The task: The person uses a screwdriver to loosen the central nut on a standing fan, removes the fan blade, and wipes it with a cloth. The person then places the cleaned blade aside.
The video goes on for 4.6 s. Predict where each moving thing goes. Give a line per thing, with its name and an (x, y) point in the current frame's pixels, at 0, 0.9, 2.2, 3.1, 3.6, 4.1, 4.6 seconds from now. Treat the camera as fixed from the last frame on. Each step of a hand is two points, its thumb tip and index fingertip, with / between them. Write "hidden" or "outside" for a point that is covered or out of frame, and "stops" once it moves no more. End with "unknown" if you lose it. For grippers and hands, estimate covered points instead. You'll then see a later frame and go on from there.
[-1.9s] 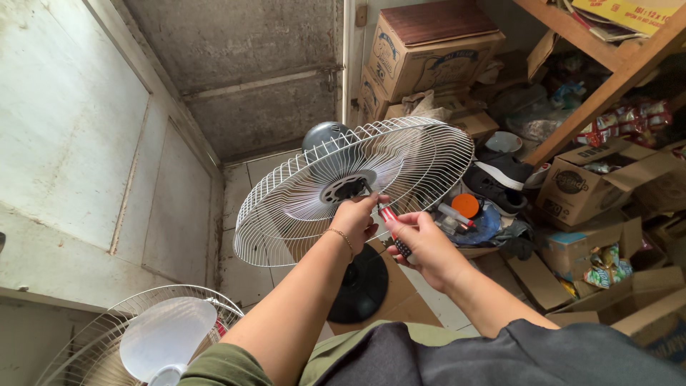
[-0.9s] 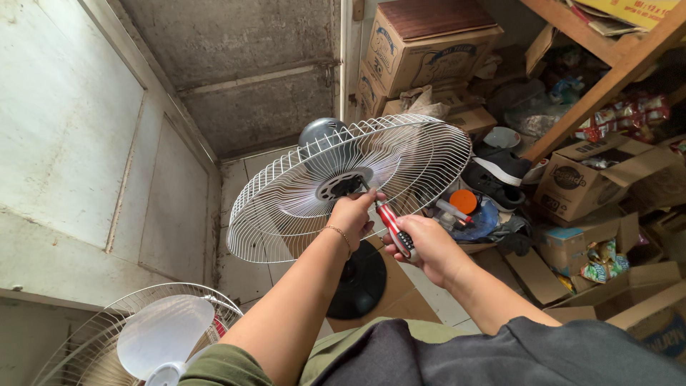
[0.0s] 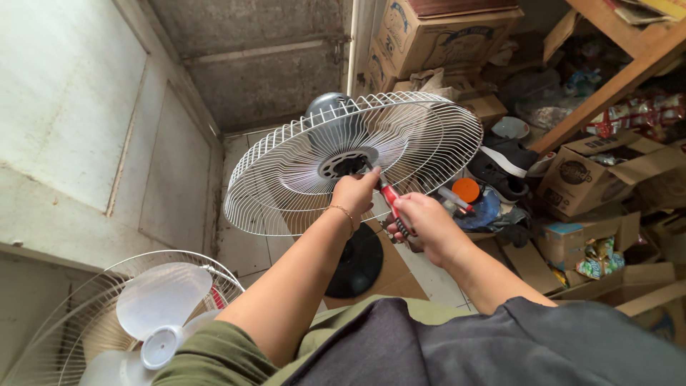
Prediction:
red-handled screwdriver: (390, 198) (359, 188) (354, 208) (353, 205) (350, 214) stops
left hand: (378, 166)/(380, 181) (337, 173)/(348, 176) (346, 178)/(352, 177) (342, 184)/(352, 177) (345, 181)/(349, 176) stops
right hand: (397, 198)/(391, 205) (358, 199)/(365, 190) (342, 221)/(356, 214) (351, 213)/(353, 219) (360, 207)/(349, 219) (355, 216)/(354, 222) (354, 219)/(349, 225)

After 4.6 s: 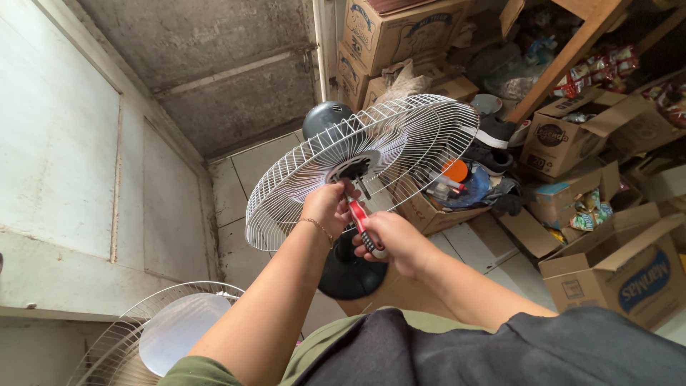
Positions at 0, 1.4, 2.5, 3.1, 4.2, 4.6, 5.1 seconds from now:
red-handled screwdriver: (358, 216) (366, 212) (368, 213) (374, 223) (369, 224) (378, 221) (371, 222)
left hand: (341, 186)/(347, 183) (343, 179)/(343, 179) (347, 183)/(343, 177) (354, 199)/(354, 194) (351, 190)/(347, 186) (349, 196)/(342, 183) (362, 195)/(360, 194)
right hand: (364, 220)/(359, 227) (365, 228)/(378, 219) (370, 221)/(370, 220) (381, 231)/(377, 231) (373, 225)/(370, 233) (379, 225)/(378, 232) (376, 221)/(371, 228)

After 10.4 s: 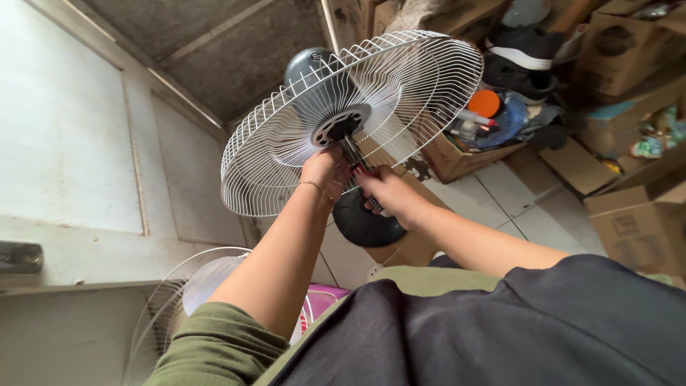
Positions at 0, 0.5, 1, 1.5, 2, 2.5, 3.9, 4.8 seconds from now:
red-handled screwdriver: (361, 175) (363, 183) (371, 167) (363, 159) (371, 158) (373, 161) (366, 149) (369, 154)
left hand: (338, 147)/(339, 142) (328, 144)/(327, 143) (329, 137)/(330, 140) (326, 133)/(329, 137) (343, 126)/(345, 133) (356, 134)/(356, 134) (334, 123)/(349, 123) (333, 117)/(350, 123)
right hand: (361, 177)/(364, 182) (365, 194)/(371, 194) (370, 175)/(377, 177) (365, 163)/(369, 167) (373, 165)/(379, 163) (370, 168)/(377, 163) (357, 164)/(373, 149) (371, 148)/(371, 157)

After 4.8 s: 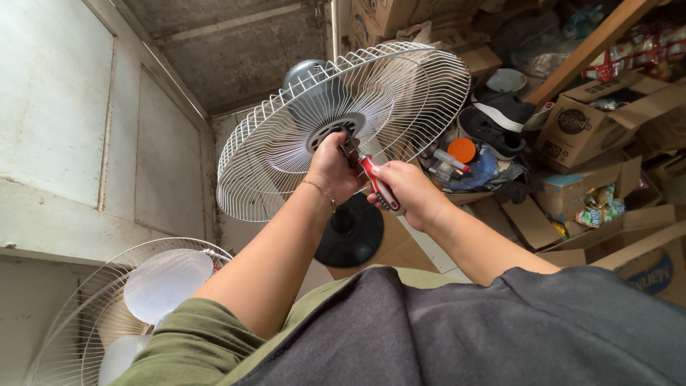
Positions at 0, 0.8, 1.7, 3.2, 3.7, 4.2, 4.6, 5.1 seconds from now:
red-handled screwdriver: (372, 174) (369, 169) (366, 172) (387, 172) (374, 168) (371, 175) stops
left hand: (342, 133)/(357, 141) (340, 145)/(348, 147) (342, 143)/(350, 146) (352, 150)/(352, 148) (355, 148)/(352, 149) (358, 148)/(356, 150) stops
right hand: (375, 168)/(373, 177) (366, 175)/(378, 170) (367, 170)/(365, 178) (387, 181)/(396, 177) (370, 172)/(382, 166) (368, 184)/(373, 178) (371, 174)/(368, 182) (369, 175)/(366, 182)

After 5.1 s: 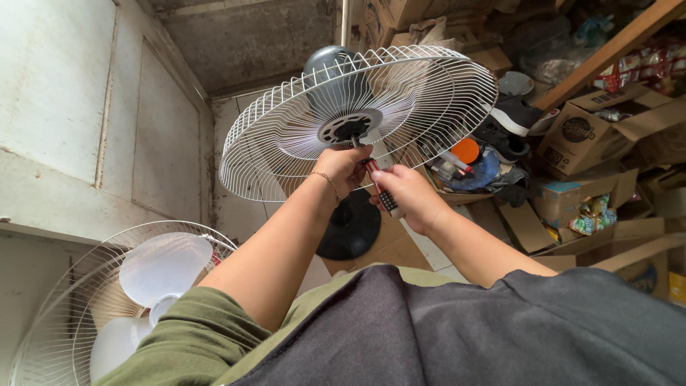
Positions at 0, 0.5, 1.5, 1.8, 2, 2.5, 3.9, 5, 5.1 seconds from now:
red-handled screwdriver: (376, 177) (375, 173) (373, 173) (372, 172) (372, 172) (368, 176) (365, 169) (371, 163) (376, 166)
left hand: (369, 146)/(367, 150) (364, 142)/(366, 146) (360, 142)/(359, 146) (359, 139)/(357, 147) (358, 139)/(359, 145) (355, 140)/(359, 141) (345, 147)/(352, 145) (356, 139)/(358, 139) (354, 139)/(359, 139)
right hand: (375, 173)/(372, 179) (381, 171)/(377, 181) (378, 177)/(376, 180) (374, 181)/(377, 177) (374, 183)/(375, 181) (366, 190)/(371, 182) (363, 179)/(367, 177) (377, 167)/(377, 166) (379, 172)/(381, 169)

